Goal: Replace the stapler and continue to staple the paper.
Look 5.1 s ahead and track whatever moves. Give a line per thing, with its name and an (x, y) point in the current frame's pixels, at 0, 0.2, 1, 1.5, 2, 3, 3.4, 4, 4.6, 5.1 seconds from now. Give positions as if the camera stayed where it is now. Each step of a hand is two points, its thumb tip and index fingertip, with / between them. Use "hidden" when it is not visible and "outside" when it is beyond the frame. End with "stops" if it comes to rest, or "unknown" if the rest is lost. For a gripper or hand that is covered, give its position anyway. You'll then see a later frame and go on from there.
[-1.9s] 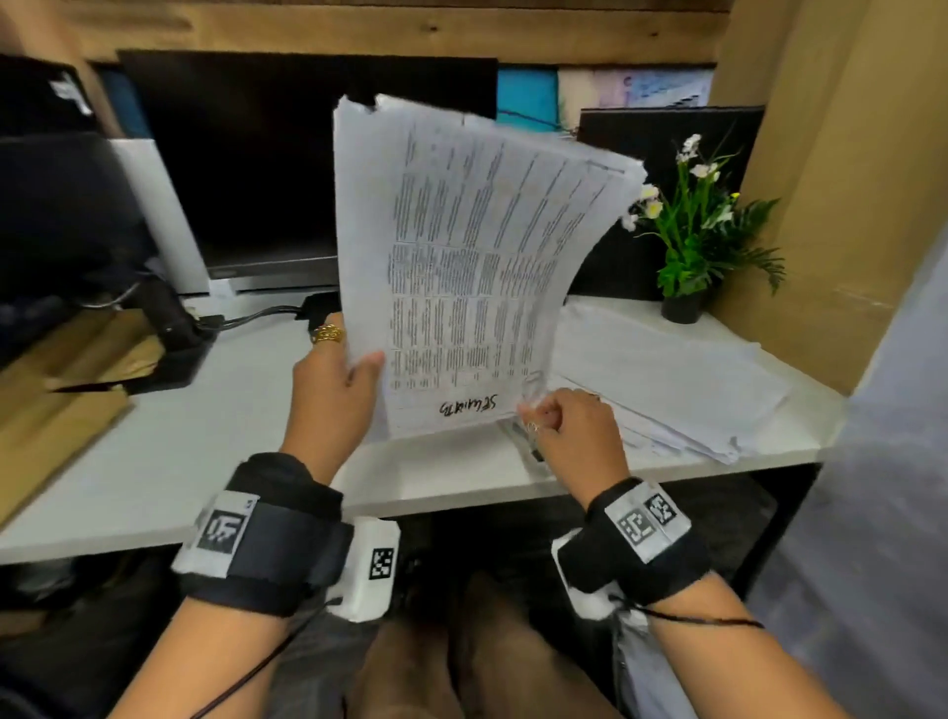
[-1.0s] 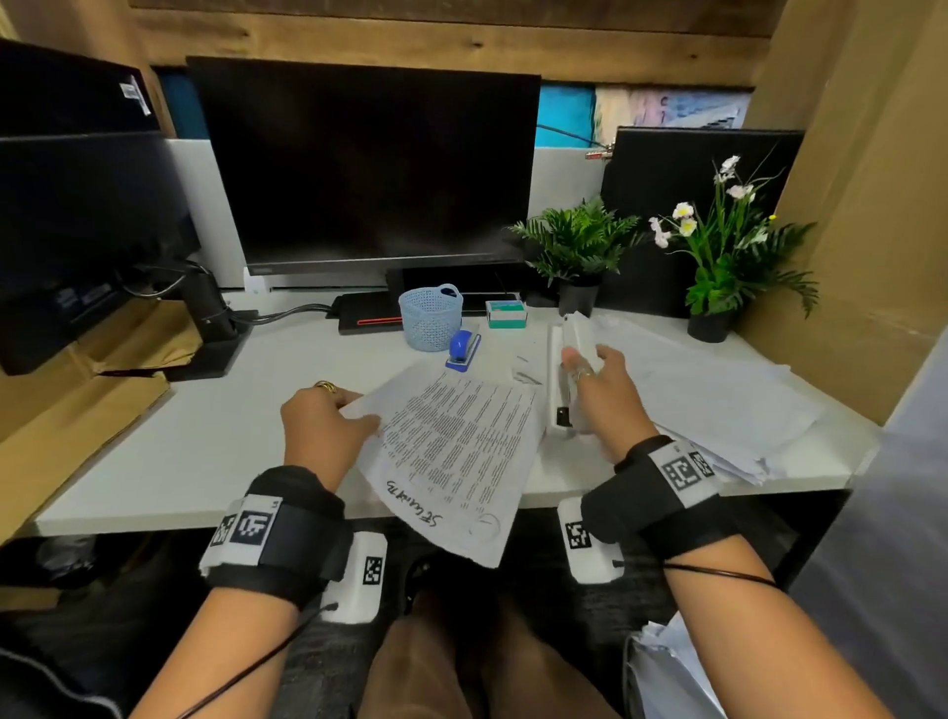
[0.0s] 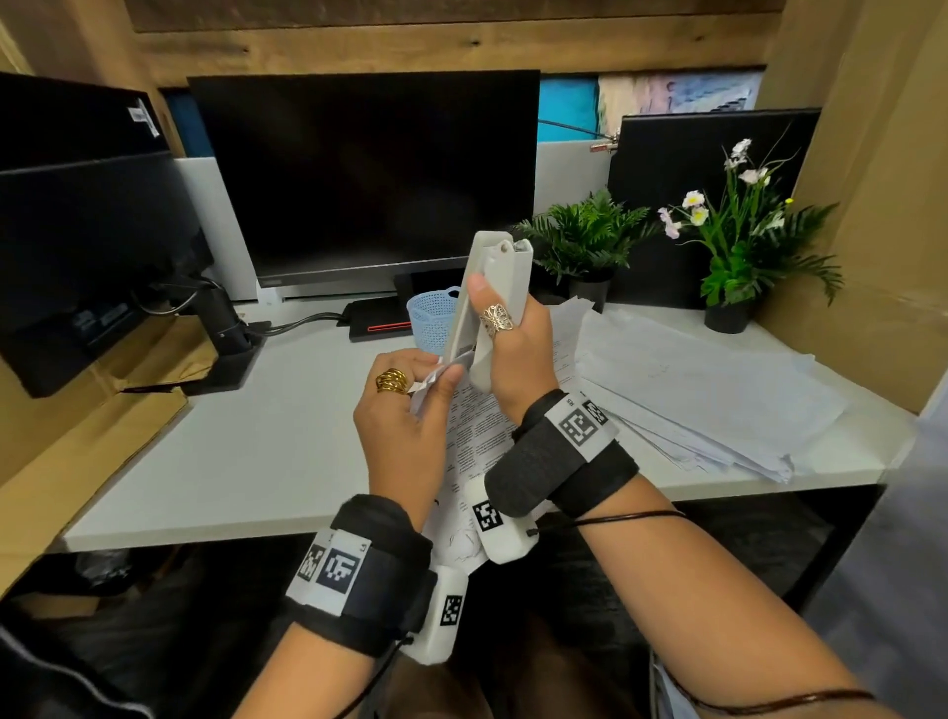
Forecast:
grey stapler: (490, 304) (490, 312) (490, 336) (507, 401) (517, 413) stops
printed sheets marked SECURITY: (477, 437) (472, 440) (470, 495) (487, 561) (497, 551) (567, 524) (661, 559) (796, 626) (760, 665) (718, 690)
left hand: (454, 363)/(446, 369) (463, 372)/(460, 372) (468, 406)/(466, 410) (432, 434)/(420, 469) (444, 429)/(443, 451) (517, 464)/(518, 398) (638, 494)/(642, 485) (716, 507)/(704, 452) (705, 530)/(704, 450) (704, 525)/(705, 448)
right hand: (466, 280)/(460, 287) (456, 286)/(451, 297) (467, 303)/(454, 317) (500, 382)/(516, 372) (474, 388)/(495, 382) (611, 468)/(587, 455) (692, 504)/(676, 452) (907, 645)/(846, 603) (731, 706)/(746, 642) (769, 478)/(783, 477)

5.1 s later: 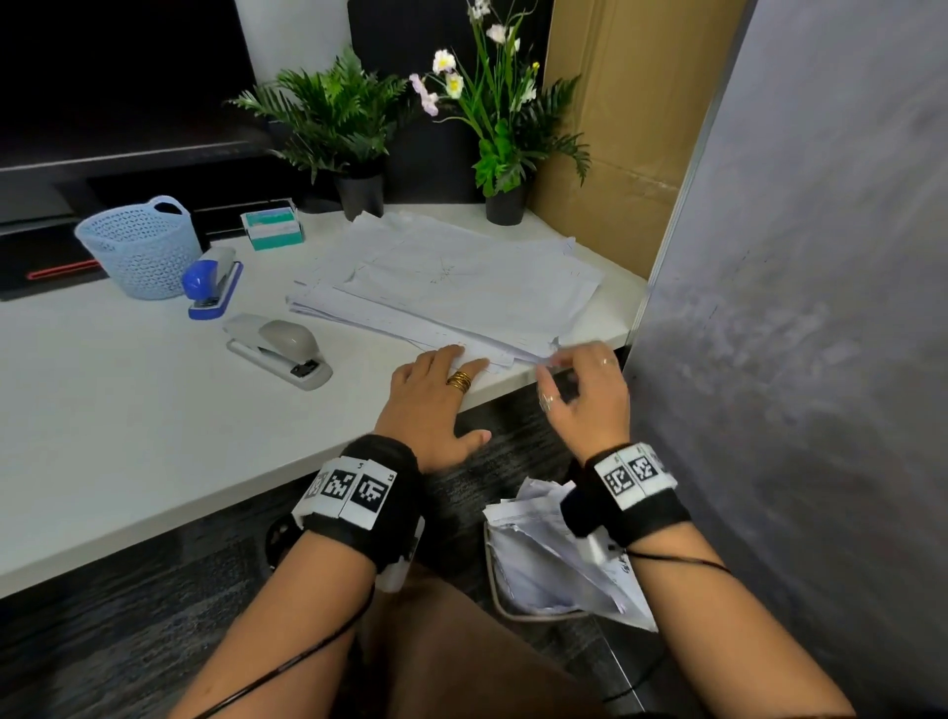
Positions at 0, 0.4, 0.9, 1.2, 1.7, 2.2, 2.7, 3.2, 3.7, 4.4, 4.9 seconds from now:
grey stapler: (279, 350) (279, 350) (279, 350) (279, 350) (279, 350) (279, 350) (275, 364) (294, 355) (273, 356) (255, 303) (208, 285)
white sheets with faint scribbles: (467, 282) (467, 282) (440, 289) (420, 299) (429, 286) (208, 237) (104, 456) (141, 495) (67, 505) (178, 520) (167, 568)
left hand: (491, 427)/(486, 350) (489, 422)/(483, 351) (450, 330)/(415, 290) (402, 317)/(374, 310) (336, 288)/(301, 220) (110, 203)/(7, 99) outside outside outside (45, 400)/(95, 359) (126, 389)/(93, 358)
right hand: (540, 367)/(551, 362) (505, 333)/(506, 324) (502, 341)/(485, 324) (438, 365)/(418, 347) (455, 384)/(471, 373) (448, 368)/(451, 347) (259, 337)/(288, 339) (261, 348)/(277, 339) (289, 331)/(279, 344) (249, 274)/(227, 281) (159, 265)/(169, 251)

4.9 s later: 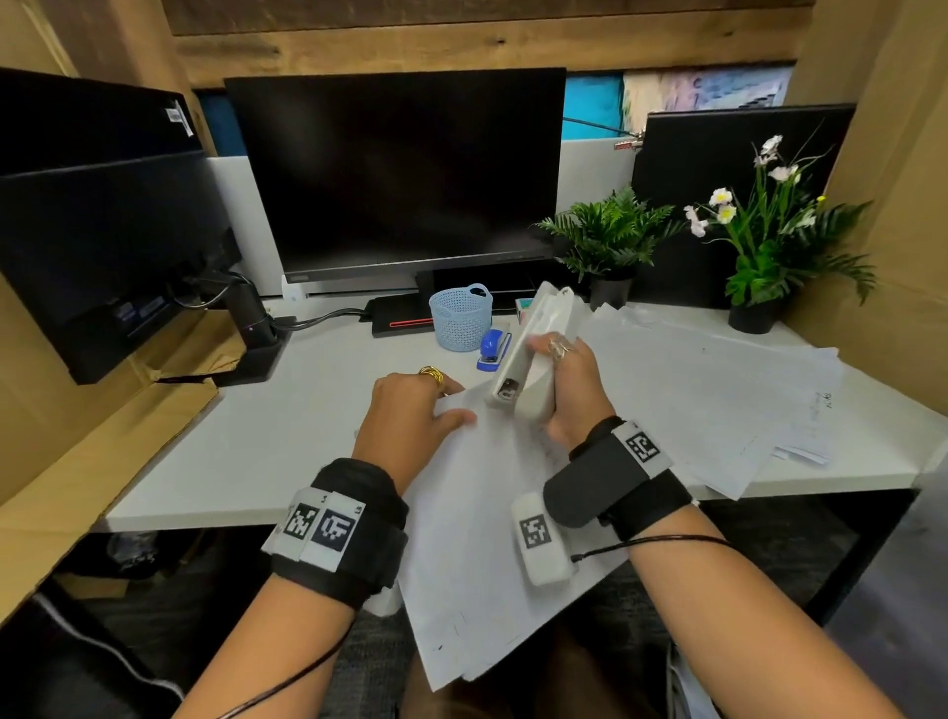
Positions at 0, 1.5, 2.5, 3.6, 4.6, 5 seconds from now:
grey stapler: (535, 350) (539, 366) (508, 405) (519, 406) stops
white sheets with faint scribbles: (481, 534) (503, 565) (529, 589) (592, 515) (799, 683) (761, 649)
left hand: (475, 407)/(457, 383) (504, 429)/(488, 415) (476, 460)/(475, 440) (540, 476)/(545, 488) (722, 502)/(702, 457) (719, 521)/(708, 447)
right hand: (520, 333)/(523, 325) (515, 326)/(507, 344) (500, 397)/(518, 380) (643, 491)/(622, 492) (879, 644)/(875, 641) (738, 644)/(754, 656)

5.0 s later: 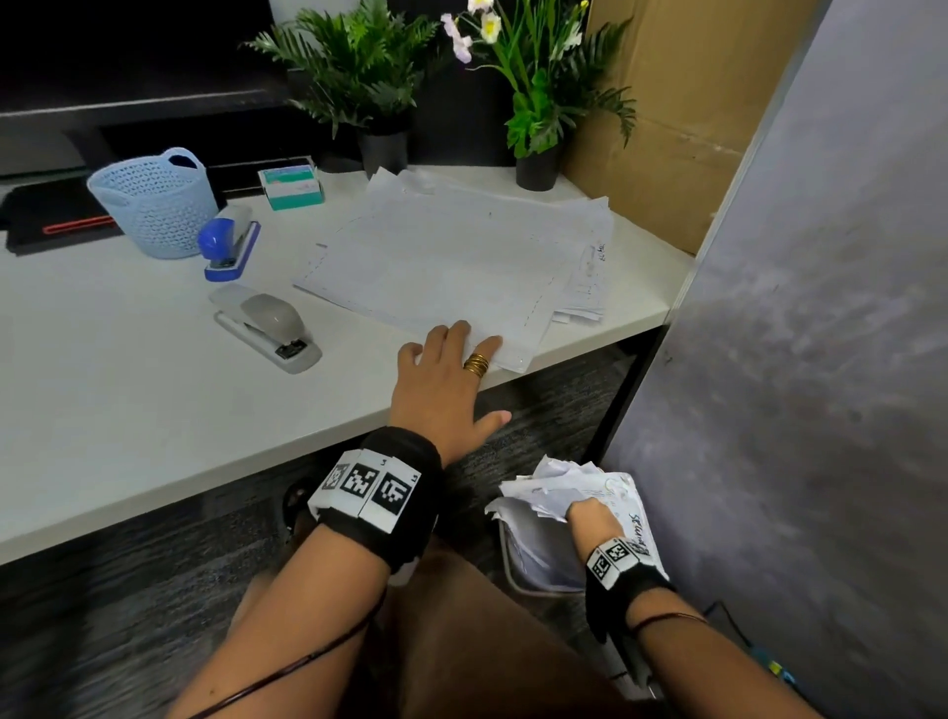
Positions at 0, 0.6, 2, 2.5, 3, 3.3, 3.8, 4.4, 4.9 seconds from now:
grey stapler: (265, 328) (265, 328) (265, 328) (265, 328) (265, 328) (265, 328) (244, 317) (262, 233) (335, 260)
white sheets with faint scribbles: (560, 492) (549, 488) (532, 601) stops
blank white sheets: (449, 264) (449, 264) (437, 296) (486, 218) (312, 489) (274, 535) (243, 558) (243, 541) (238, 530)
left hand: (511, 403)/(495, 327) (507, 405)/(494, 324) (477, 359)/(483, 371) (449, 342)/(454, 312) (253, 357)/(224, 319) (211, 391)/(205, 371) (209, 383)/(203, 396) (244, 348)/(233, 376) (278, 336)/(266, 357)
right hand: (543, 494)/(556, 498) (536, 484)/(557, 495) (543, 319)/(591, 305) (593, 277)/(624, 238) (448, 390)/(433, 357) (320, 260)/(326, 268) (274, 362)/(271, 322) (212, 252)/(261, 214) (293, 239)/(303, 221)

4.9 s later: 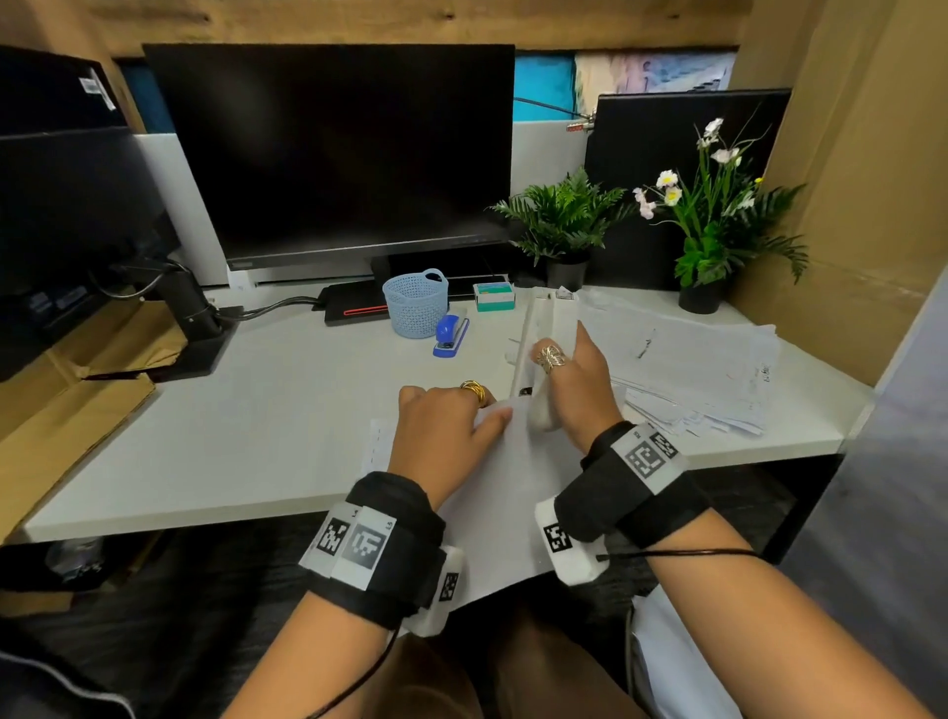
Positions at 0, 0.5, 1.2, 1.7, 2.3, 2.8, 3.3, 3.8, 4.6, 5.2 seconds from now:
grey stapler: (547, 353) (536, 373) (541, 382) (494, 398) (486, 406) stops
blank white sheets: (496, 504) (491, 529) (483, 537) (471, 551) (478, 500) (563, 466) (627, 516) (735, 644) (693, 622) (694, 640)
left hand: (508, 397)/(490, 411) (516, 411)/(495, 432) (502, 424)/(490, 436) (473, 451)/(454, 447) (471, 426)/(460, 431) (538, 449)/(534, 457) (585, 481)/(581, 486) (657, 473)/(659, 433) (653, 513)/(651, 438) (681, 510)/(647, 445)
right hand: (530, 337)/(533, 326) (508, 339)/(504, 346) (521, 344)/(512, 353) (477, 377)/(497, 376) (504, 443)/(488, 418) (596, 445)/(591, 457) (694, 519)/(688, 494) (809, 604)/(799, 598) (704, 618)/(702, 617) (700, 621)/(724, 625)

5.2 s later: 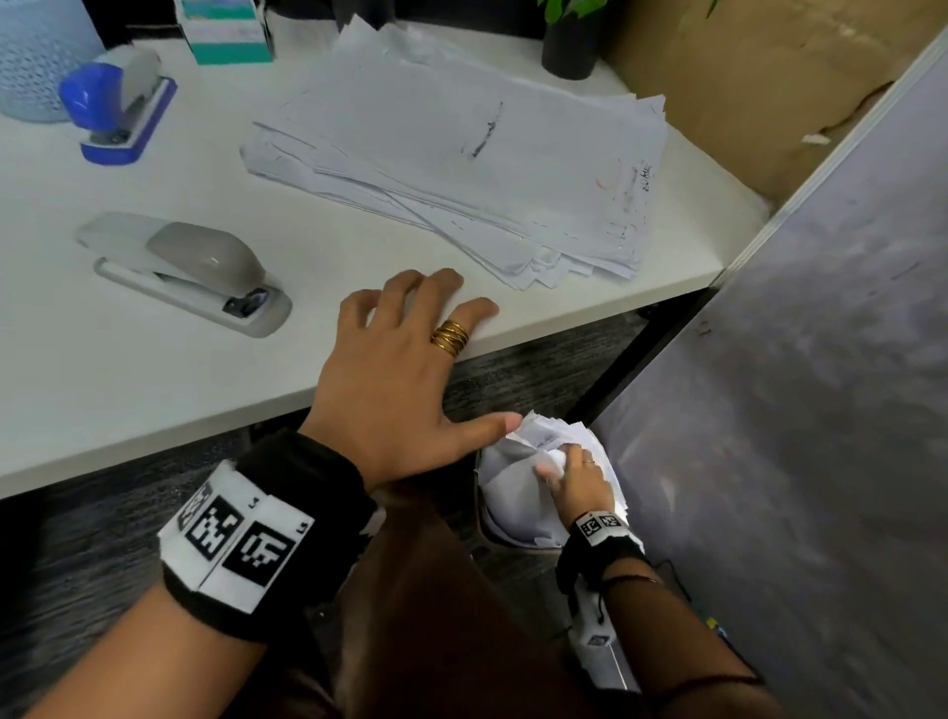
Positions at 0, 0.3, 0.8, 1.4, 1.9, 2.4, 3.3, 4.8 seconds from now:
grey stapler: (185, 271) (185, 271) (185, 271) (185, 271) (185, 271) (185, 271) hidden outside
blank white sheets: (533, 477) (521, 473) (538, 517) (538, 517) (538, 517) (538, 517) hidden hidden
white sheets with black handwriting: (477, 145) (477, 145) (477, 145) (477, 145) (501, 170) outside outside (191, 554)
left hand: (517, 412)/(478, 309) (523, 417)/(478, 309) (510, 419)/(479, 309) (509, 412)/(493, 295) (511, 432)/(494, 297) (441, 238)/(400, 148) outside (53, 278)/(22, 325)
right hand: (540, 461)/(562, 456) (532, 467)/(539, 467) (549, 384)/(560, 394) (573, 241)/(607, 251) (601, 253)/(620, 253) (616, 172)/(677, 91) (147, 277)/(199, 250) outside

